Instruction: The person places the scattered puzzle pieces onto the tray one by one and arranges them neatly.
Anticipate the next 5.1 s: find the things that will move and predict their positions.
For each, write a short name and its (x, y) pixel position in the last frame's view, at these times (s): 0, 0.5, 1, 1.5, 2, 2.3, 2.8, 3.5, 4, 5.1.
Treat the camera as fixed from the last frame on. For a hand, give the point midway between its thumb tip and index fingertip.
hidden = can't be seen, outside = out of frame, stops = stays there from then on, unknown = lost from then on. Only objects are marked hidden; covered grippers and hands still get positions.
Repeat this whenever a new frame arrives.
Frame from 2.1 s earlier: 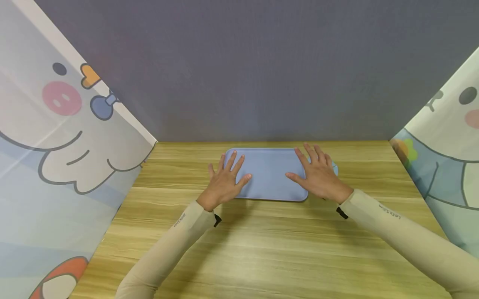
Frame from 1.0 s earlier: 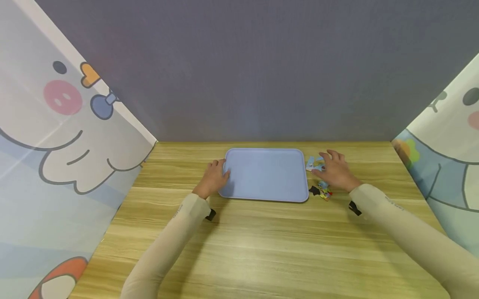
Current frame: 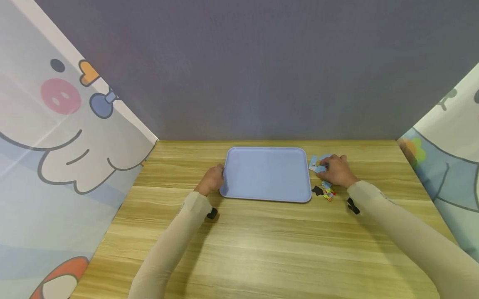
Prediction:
small light blue puzzle piece: (321, 168) (321, 158) (295, 157) (274, 158) (253, 159) (246, 161) (239, 161) stops
right hand: (322, 170) (318, 163) (293, 159) (271, 161) (249, 163) (244, 164) (236, 163) (243, 159) (264, 153) (314, 152)

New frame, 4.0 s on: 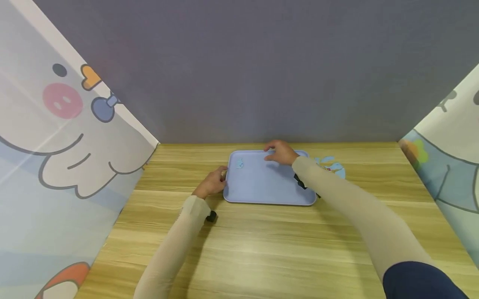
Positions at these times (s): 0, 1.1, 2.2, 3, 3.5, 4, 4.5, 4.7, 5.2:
blue puzzle piece with white end: (317, 161) (317, 161) (317, 161) (318, 177) (321, 169) (302, 158) (277, 160) (268, 160) (256, 163)
right hand: (265, 156) (315, 155) (318, 165) (318, 179) (321, 169) (302, 161) (276, 163) (267, 163) (255, 167)

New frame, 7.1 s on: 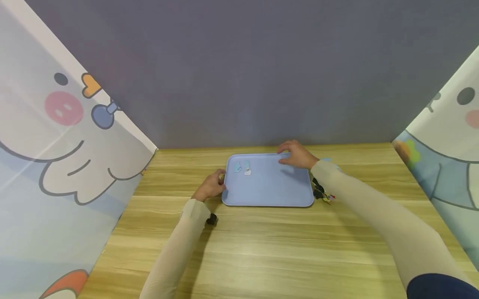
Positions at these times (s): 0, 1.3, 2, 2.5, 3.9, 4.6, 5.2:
blue puzzle piece with red spot: (330, 169) (330, 169) (331, 168) (329, 167) (305, 157) (288, 161) (276, 164)
right hand: (280, 158) (330, 167) (331, 168) (329, 169) (302, 159) (284, 165) (272, 167)

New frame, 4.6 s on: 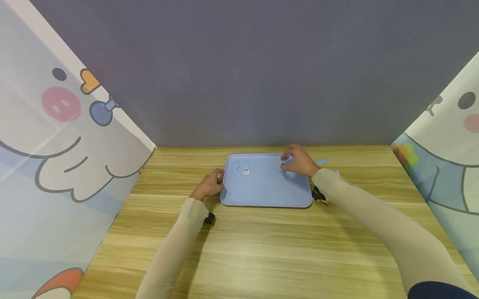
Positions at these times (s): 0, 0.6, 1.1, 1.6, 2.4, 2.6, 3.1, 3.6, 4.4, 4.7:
blue puzzle piece with red spot: (287, 162) (275, 164) (268, 167) (258, 169) stops
right hand: (283, 165) (271, 167) (265, 170) (257, 173) (260, 168) (266, 166) (290, 161) (310, 158) (323, 162) (322, 162)

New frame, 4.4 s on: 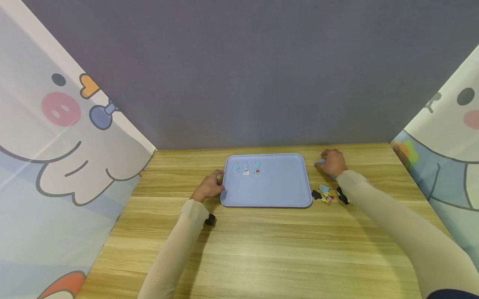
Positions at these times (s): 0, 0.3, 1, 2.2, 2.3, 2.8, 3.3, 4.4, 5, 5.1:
narrow oblong blue puzzle piece: (320, 161) (321, 161) (321, 162) (321, 167) (321, 167) (321, 167) (317, 160) (270, 165) stops
right hand: (323, 161) (322, 161) (323, 163) (324, 168) (323, 168) (322, 169) (316, 160) (269, 168) stops

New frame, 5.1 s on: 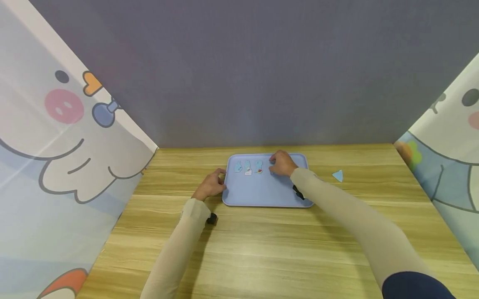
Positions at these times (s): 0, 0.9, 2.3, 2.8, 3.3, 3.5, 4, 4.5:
triangular blue puzzle piece: (338, 175) hidden (338, 176) (338, 175) (334, 170) (326, 167) (305, 165) (289, 166)
right hand: (271, 165) (302, 160) (342, 178) (343, 178) (338, 172) (330, 168) (304, 165) (291, 166)

